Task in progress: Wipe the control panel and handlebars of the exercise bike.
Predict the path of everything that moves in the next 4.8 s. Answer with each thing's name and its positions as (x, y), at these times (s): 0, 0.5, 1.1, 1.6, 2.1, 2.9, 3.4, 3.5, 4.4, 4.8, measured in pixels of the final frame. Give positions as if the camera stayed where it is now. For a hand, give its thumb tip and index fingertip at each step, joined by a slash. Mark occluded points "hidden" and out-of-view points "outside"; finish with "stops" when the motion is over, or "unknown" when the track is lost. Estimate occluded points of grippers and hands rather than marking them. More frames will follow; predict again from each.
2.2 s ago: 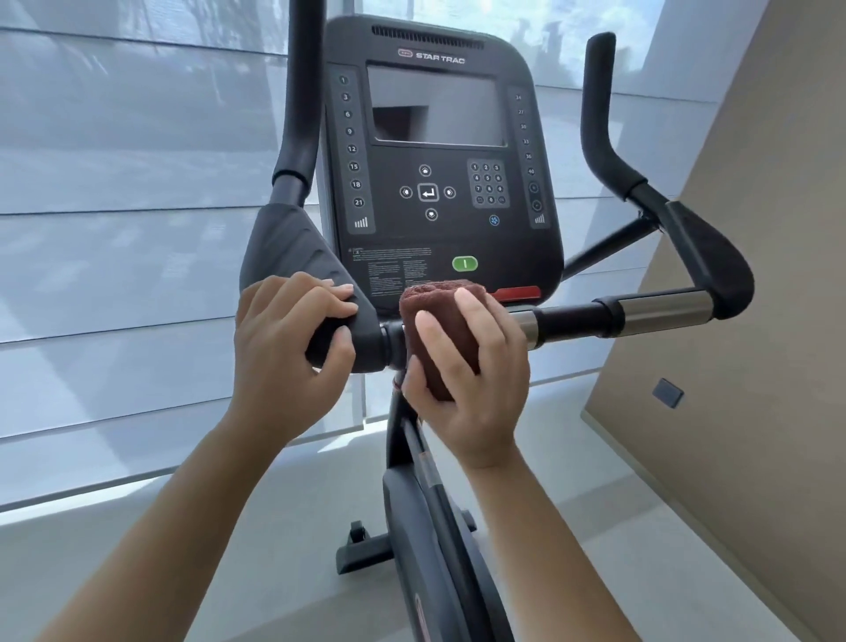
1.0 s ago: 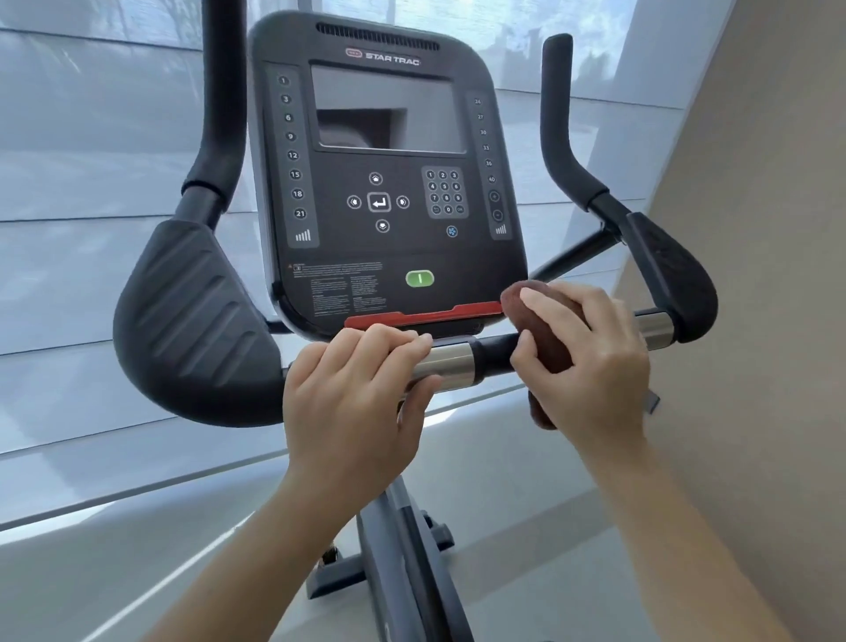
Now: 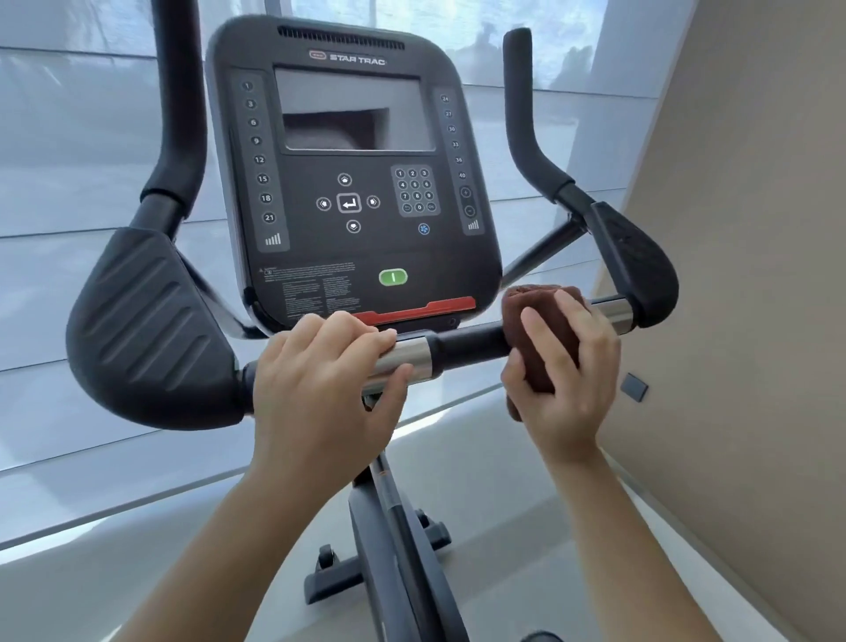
brown rag: (539, 339) (552, 329) (590, 307) (609, 305) (566, 337) (588, 334) (545, 345) (546, 351) outside hidden
left hand: (405, 358)/(389, 340) (482, 361)/(489, 341) (477, 359)/(477, 339) (481, 349)/(481, 337) (496, 337)/(486, 335) (490, 339)/(484, 338) (490, 350)/(489, 343) (486, 346)/(490, 333) outside unknown
right hand: (521, 333)/(534, 303) (541, 312)/(530, 278) (565, 288)/(543, 270) (587, 286)/(566, 264) (550, 333)/(575, 309) (582, 323)/(601, 299) (525, 332)/(552, 298) (528, 335)/(550, 296) outside unknown

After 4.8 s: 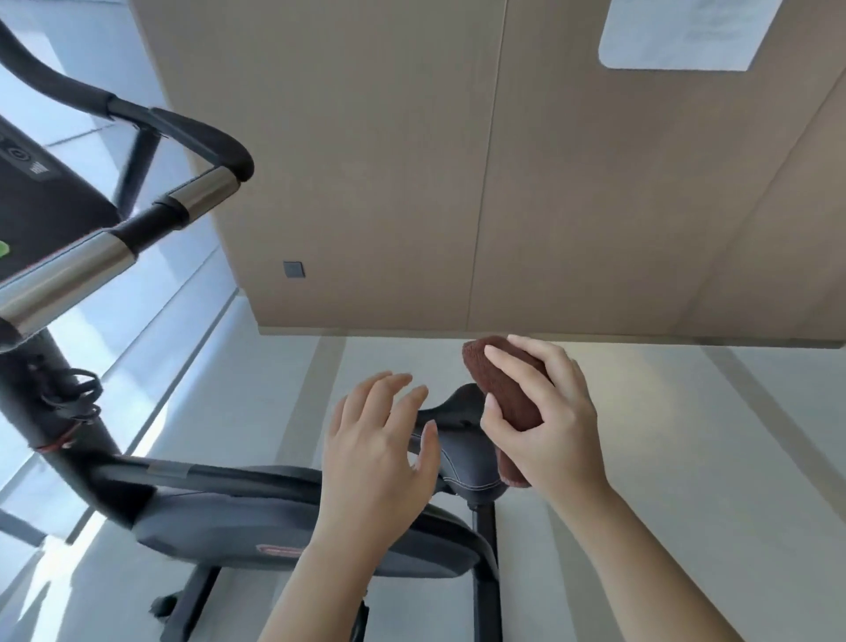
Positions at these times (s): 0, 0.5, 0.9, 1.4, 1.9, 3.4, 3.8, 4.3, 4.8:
brown rag: (508, 394) (771, 335) (799, 285) (668, 214) (529, 179) (262, 114) (220, 127) (257, 146) (254, 148)
left hand: (426, 417)/(419, 394) (684, 352)/(658, 339) (735, 297)/(709, 291) (628, 225)/(612, 223) (502, 195)/(488, 195) (251, 154)/(224, 152) (223, 171)/(197, 173) stops
right hand: (495, 386)/(492, 342) (761, 327)/(753, 290) (787, 281)/(782, 249) (660, 211)/(654, 191) (523, 177)/(513, 162) (260, 113)/(236, 91) (215, 138)/(181, 110) (258, 154)/(229, 137) (254, 154)/(224, 138)

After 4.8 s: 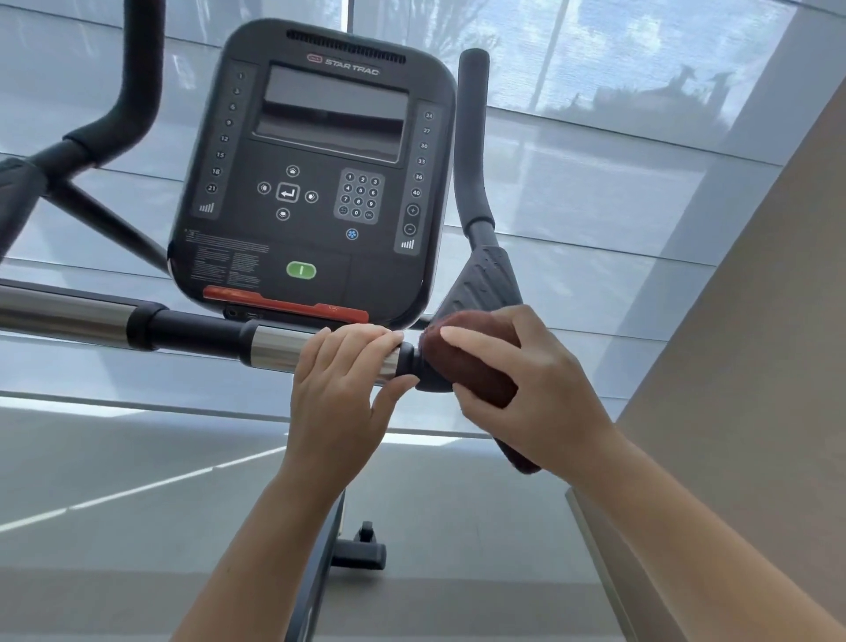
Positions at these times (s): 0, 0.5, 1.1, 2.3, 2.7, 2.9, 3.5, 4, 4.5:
brown rag: (478, 371) (509, 316) (516, 296) (520, 274) (546, 297) (528, 277) (525, 349) (473, 388) (510, 291)
left hand: (409, 363)/(391, 339) (427, 364)/(391, 341) (427, 364)/(393, 342) (428, 359)/(391, 343) (427, 359)/(391, 339) (427, 359)/(389, 340) (434, 356)/(393, 340) (412, 358)/(398, 336) (418, 367)/(394, 342)
right hand: (461, 377)/(446, 327) (483, 319)/(470, 271) (493, 298)/(483, 252) (502, 270)/(499, 230) (523, 287)/(541, 245) (514, 270)/(511, 237) (510, 333)/(548, 305) (454, 364)/(510, 356) (492, 285)/(490, 241)

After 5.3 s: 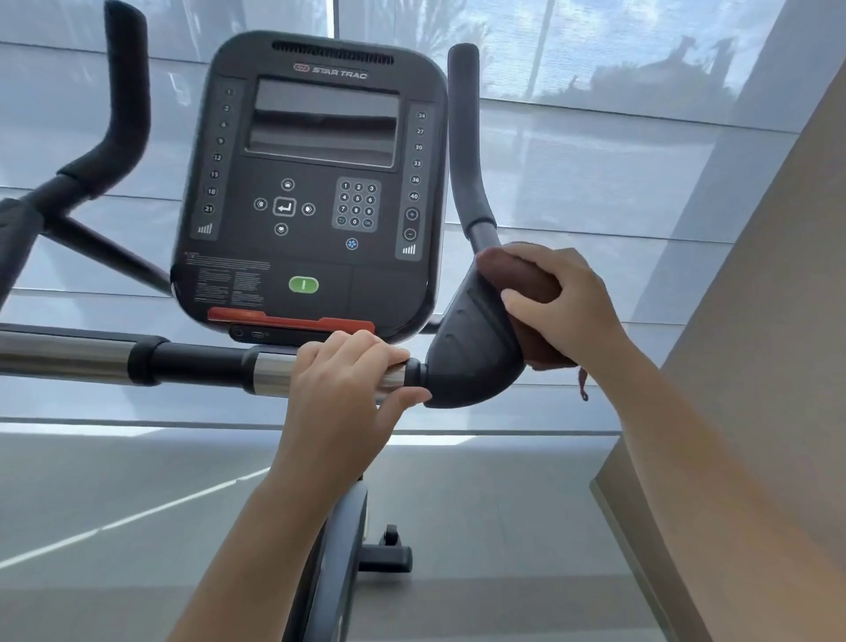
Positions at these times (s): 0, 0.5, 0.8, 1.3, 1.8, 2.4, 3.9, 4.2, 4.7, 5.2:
brown rag: (526, 291) (547, 263) (532, 146) (514, 212) (478, 103) (457, 104) (507, 199) (496, 163) (498, 198) (498, 198)
left hand: (427, 382)/(398, 366) (476, 291)/(440, 291) (494, 220)/(480, 163) (489, 210)/(468, 181) (473, 219)/(467, 200) (467, 223)/(463, 211) (470, 221)/(464, 189) (477, 218)/(469, 188) stops
right hand: (507, 289)/(499, 242) (526, 265)/(521, 213) (516, 141)/(527, 96) (502, 214)/(489, 180) (462, 115)/(459, 73) (445, 113)/(435, 79) (492, 203)/(498, 167) (495, 152)/(498, 123) (481, 197)/(494, 158) (487, 198)/(497, 162)

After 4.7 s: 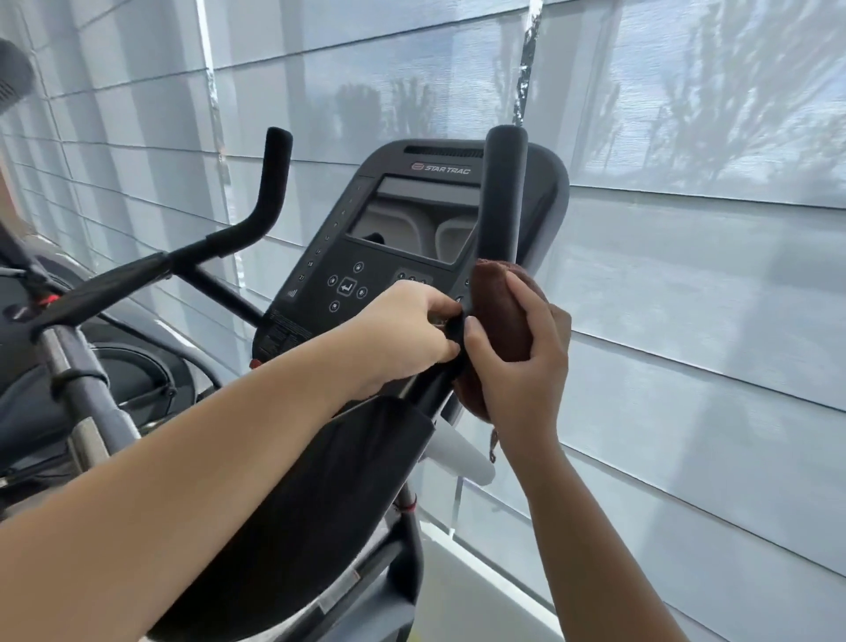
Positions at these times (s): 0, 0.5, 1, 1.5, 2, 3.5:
brown rag: (500, 328) (496, 328) (558, 278) (526, 314) (525, 289) (529, 275)
left hand: (458, 342)/(468, 303) (451, 348)/(464, 311) (454, 333)/(483, 303) (461, 319)/(486, 281) (459, 322)/(478, 283) (479, 308)/(471, 284)
right hand: (469, 321)/(503, 272) (470, 325)/(502, 277) (536, 271)/(558, 224) (508, 318)/(522, 272) (509, 288)/(529, 248) (525, 276)/(527, 236)

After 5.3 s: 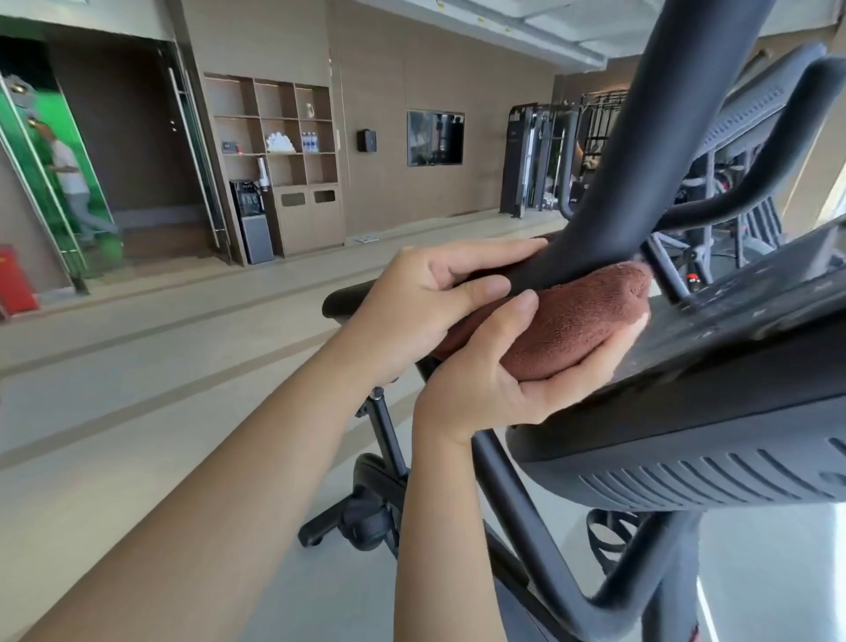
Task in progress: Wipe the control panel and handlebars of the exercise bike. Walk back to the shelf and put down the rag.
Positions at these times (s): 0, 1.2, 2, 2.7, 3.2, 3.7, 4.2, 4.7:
brown rag: hidden (225, 323) (209, 296) (192, 268) (190, 245) (227, 222) (227, 212) (243, 201)

